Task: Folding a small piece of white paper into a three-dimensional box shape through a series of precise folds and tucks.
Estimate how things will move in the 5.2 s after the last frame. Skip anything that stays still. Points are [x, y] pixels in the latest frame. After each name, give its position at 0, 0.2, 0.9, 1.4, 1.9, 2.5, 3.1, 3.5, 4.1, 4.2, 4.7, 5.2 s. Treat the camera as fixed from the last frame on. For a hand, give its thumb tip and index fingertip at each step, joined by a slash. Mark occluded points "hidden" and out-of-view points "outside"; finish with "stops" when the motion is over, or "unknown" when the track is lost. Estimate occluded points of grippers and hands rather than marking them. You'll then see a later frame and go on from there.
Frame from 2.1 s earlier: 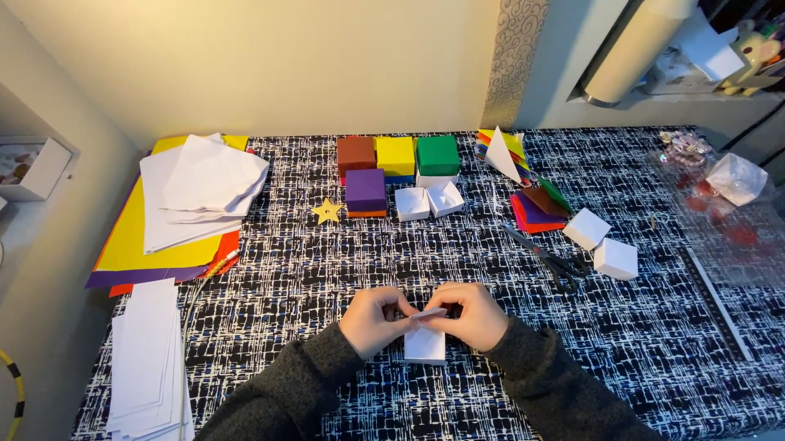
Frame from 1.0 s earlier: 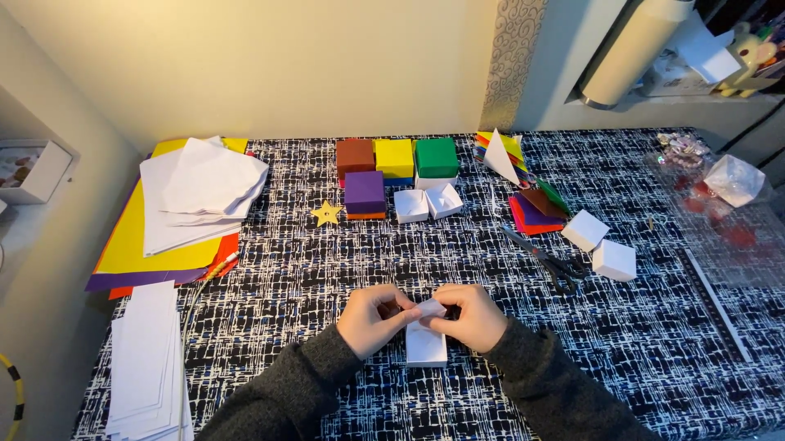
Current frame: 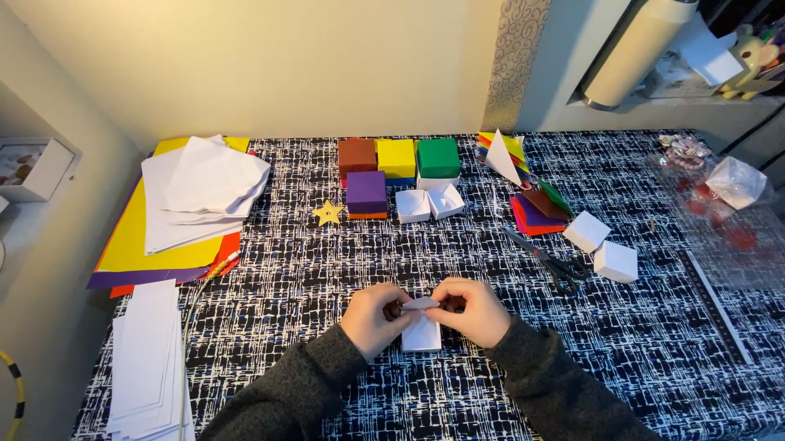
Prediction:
right hand: [429, 312]/[430, 308] [427, 313]/[431, 310] [427, 314]/[432, 308] [429, 311]/[431, 303] [438, 309]/[436, 303] [440, 307]/[433, 306] [442, 302]/[429, 309] [435, 304]/[430, 302] [433, 310]/[425, 302] [434, 312]/[427, 304] [436, 313]/[433, 308] [434, 305]/[432, 291]

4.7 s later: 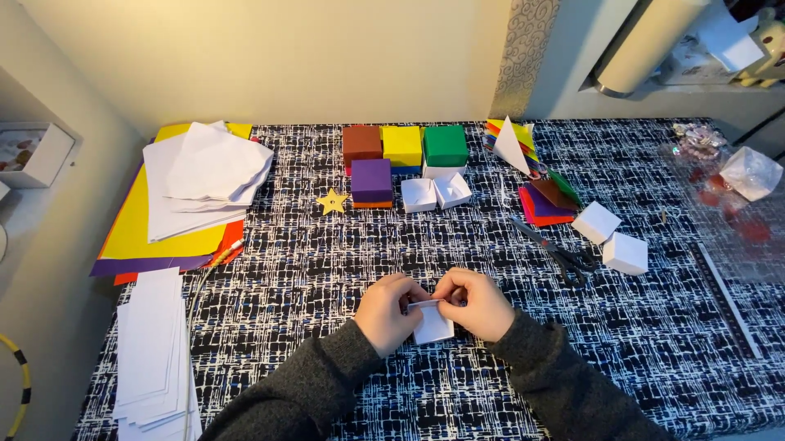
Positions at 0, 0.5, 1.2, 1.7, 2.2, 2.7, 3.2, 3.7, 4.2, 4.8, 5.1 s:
small white folded paper box: [432, 322] [435, 320] [430, 323] [429, 325] [433, 326] [428, 315] [424, 310] [423, 309] [423, 309] [424, 307] [421, 297]
left hand: [418, 307]/[424, 299] [418, 302]/[418, 299] [423, 301]/[419, 299] [419, 303]/[420, 301] [420, 301]/[427, 297] [420, 299]/[423, 284] [409, 323]/[418, 283] [408, 328]/[415, 286] [410, 327]/[418, 284] [413, 324]/[420, 275] [417, 324]/[414, 284]
right hand: [441, 304]/[438, 299] [439, 296]/[437, 282] [438, 295]/[439, 298] [438, 298]/[437, 300] [432, 299]/[432, 297] [430, 299]/[432, 304] [421, 313]/[426, 310] [409, 350]/[416, 323] [411, 357]/[421, 326] [421, 309]/[430, 301] [418, 317]/[425, 306]

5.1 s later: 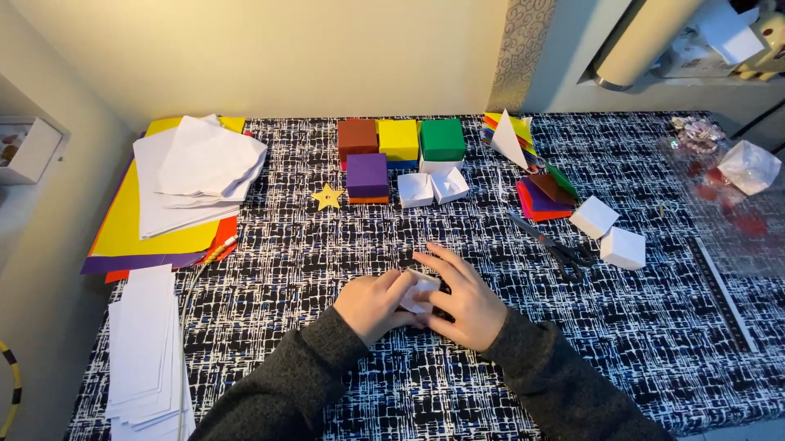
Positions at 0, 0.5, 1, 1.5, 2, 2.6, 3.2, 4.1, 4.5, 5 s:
small white folded paper box: [420, 293] [419, 284] [418, 283] [418, 281] [422, 280] [422, 279] [423, 278] [429, 274] [440, 288] [428, 287]
left hand: [415, 320]/[413, 280] [411, 303]/[408, 300] [412, 304]/[411, 302] [413, 303]/[412, 302] [409, 299]/[406, 299] [409, 297]/[405, 298] [406, 290]/[405, 292] [399, 287]/[414, 269] [422, 305]/[425, 284] [417, 302]/[414, 299]
right hand: [417, 314]/[424, 302] [431, 299]/[437, 299] [428, 297]/[434, 297] [426, 296]/[427, 297] [431, 295]/[435, 296] [434, 289]/[440, 292] [433, 293]/[440, 295] [445, 301]/[433, 291] [428, 307]/[433, 296] [431, 304]/[442, 305]

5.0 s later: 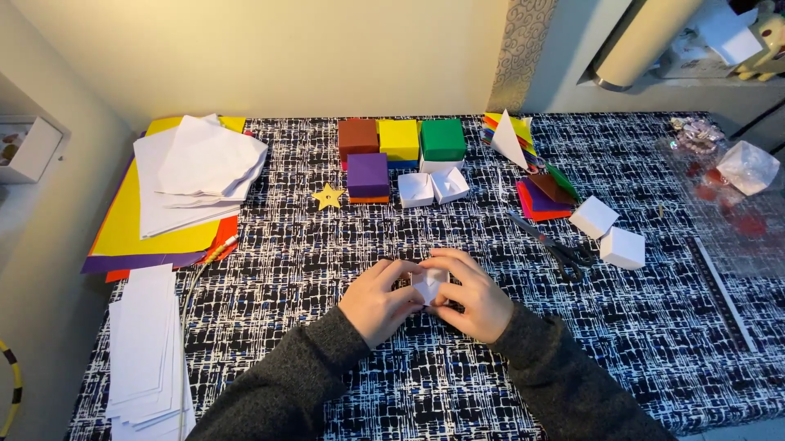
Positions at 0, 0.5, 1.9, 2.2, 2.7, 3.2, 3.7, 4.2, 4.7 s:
small white folded paper box: [428, 287] [423, 283] [426, 277] [423, 287] [422, 285] [422, 281] [421, 275] [418, 269] [449, 237]
left hand: [418, 301]/[414, 298] [416, 298]/[406, 298] [415, 308]/[412, 279] [414, 307]/[414, 269] [414, 308]/[409, 254] [410, 302]/[403, 260] [409, 296]/[406, 253] [411, 295]/[400, 253] [413, 294]/[405, 264]
right hand: [432, 303]/[442, 304] [432, 296]/[441, 296] [452, 283]/[429, 258] [443, 307]/[424, 268] [441, 302]/[424, 259] [448, 296]/[431, 255] [445, 291]/[435, 255] [444, 283]/[434, 266] [471, 258]/[468, 250]

